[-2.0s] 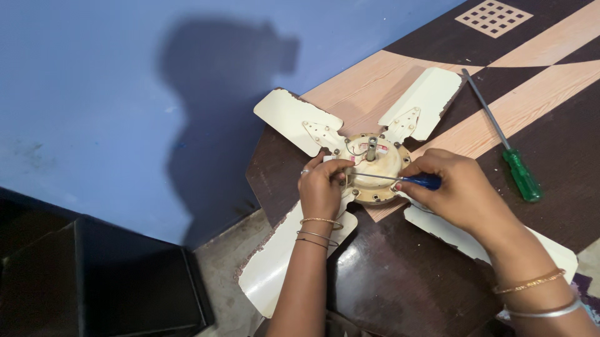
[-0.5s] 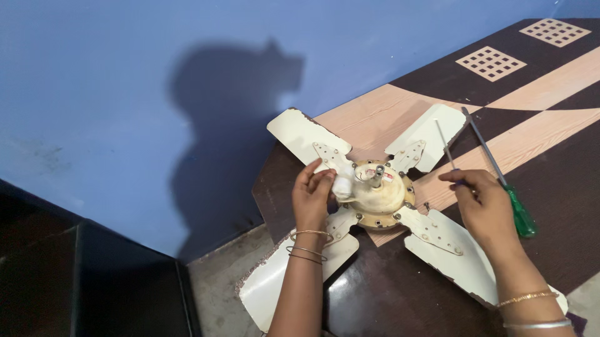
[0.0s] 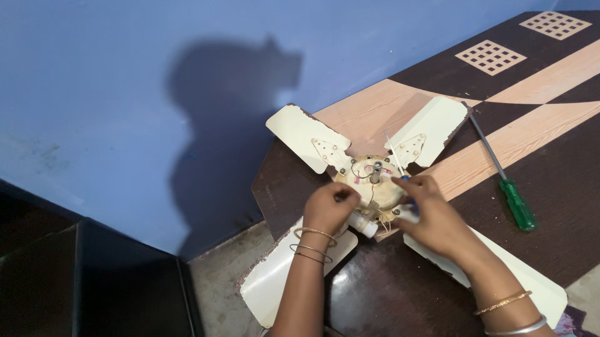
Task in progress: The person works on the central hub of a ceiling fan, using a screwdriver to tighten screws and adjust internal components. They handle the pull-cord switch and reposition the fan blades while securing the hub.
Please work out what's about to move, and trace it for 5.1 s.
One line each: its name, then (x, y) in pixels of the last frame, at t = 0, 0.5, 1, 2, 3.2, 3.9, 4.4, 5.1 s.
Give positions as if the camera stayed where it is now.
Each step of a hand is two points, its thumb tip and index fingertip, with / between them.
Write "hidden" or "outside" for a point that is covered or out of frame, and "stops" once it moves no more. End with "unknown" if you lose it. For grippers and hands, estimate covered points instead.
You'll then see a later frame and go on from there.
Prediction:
cream four-blade ceiling fan: (375, 187) (375, 187) (375, 187) (375, 187) (349, 161) (347, 155) (358, 160) (379, 179)
small blue-handled screwdriver: (403, 173) (413, 170) (433, 164) hidden (429, 188) stops
white cylindrical capacitor with wires: (363, 225) (418, 201) (404, 217) (363, 195) hidden (349, 147) stops
small metal screw: (427, 199) (427, 199) (427, 199) (427, 199) hidden hidden (382, 182) (388, 210)
left hand: (355, 199)/(352, 196) (365, 189)/(368, 180) (371, 213)/(377, 195) (362, 208)/(373, 176) (326, 172)/(329, 153) (358, 199)/(334, 160) (364, 200)/(343, 164) (394, 224)/(365, 170)
right hand: (394, 225)/(392, 177) (424, 206)/(418, 175) (407, 219)/(424, 168) (435, 193)/(436, 183) (400, 183)/(397, 183) (368, 193)/(370, 195) (385, 187)/(385, 180) (396, 213)/(394, 202)

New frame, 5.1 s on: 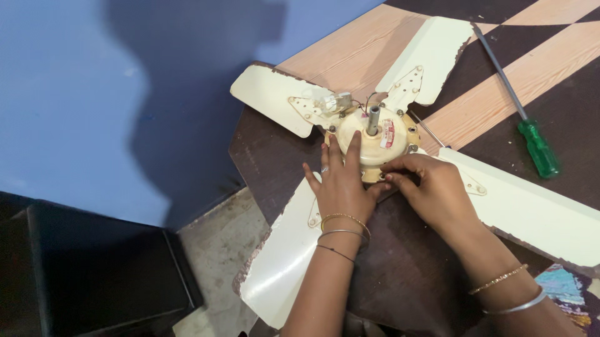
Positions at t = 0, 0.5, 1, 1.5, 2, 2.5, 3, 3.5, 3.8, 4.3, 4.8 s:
long green-handled screwdriver: (518, 107) (518, 107) (518, 107) (518, 107) (518, 107) (518, 107) (518, 107) (518, 107) (518, 107) (500, 115) outside
left hand: (390, 190)/(354, 132) (383, 189)/(355, 135) (378, 188)/(355, 134) (377, 188)/(355, 135) (378, 189)/(354, 133) (377, 190)/(356, 135) (378, 190)/(355, 134) (385, 190)/(354, 134) (384, 182)/(353, 137) (376, 187)/(374, 172) (373, 184)/(370, 173)
right hand: (391, 178)/(388, 166) (385, 181)/(379, 172) (383, 182)/(379, 172) (382, 183)/(385, 175) (381, 183)/(380, 174) (381, 185)/(380, 177) (380, 186)/(379, 177) (405, 168)/(402, 157) (481, 148)/(478, 140) (502, 167)/(496, 151) outside

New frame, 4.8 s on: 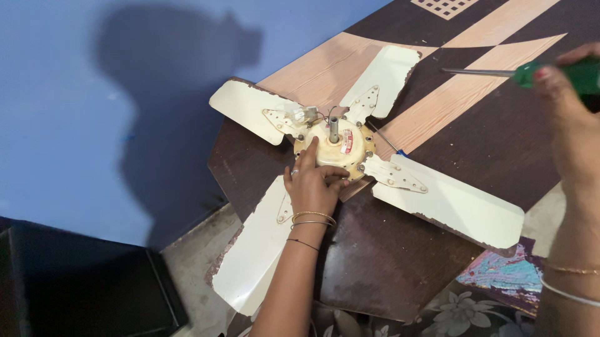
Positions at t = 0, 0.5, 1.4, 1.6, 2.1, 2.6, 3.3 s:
long green-handled screwdriver: (525, 75) (518, 103) (496, 59) (473, 58) (428, 72) (421, 73) (408, 77)
right hand: (549, 79)/(553, 80) (570, 81)/(558, 82) (462, 74)/(469, 76) (416, 96)/(428, 91) (386, 117)/(387, 115) (383, 120)/(384, 118) (373, 126)/(375, 126)

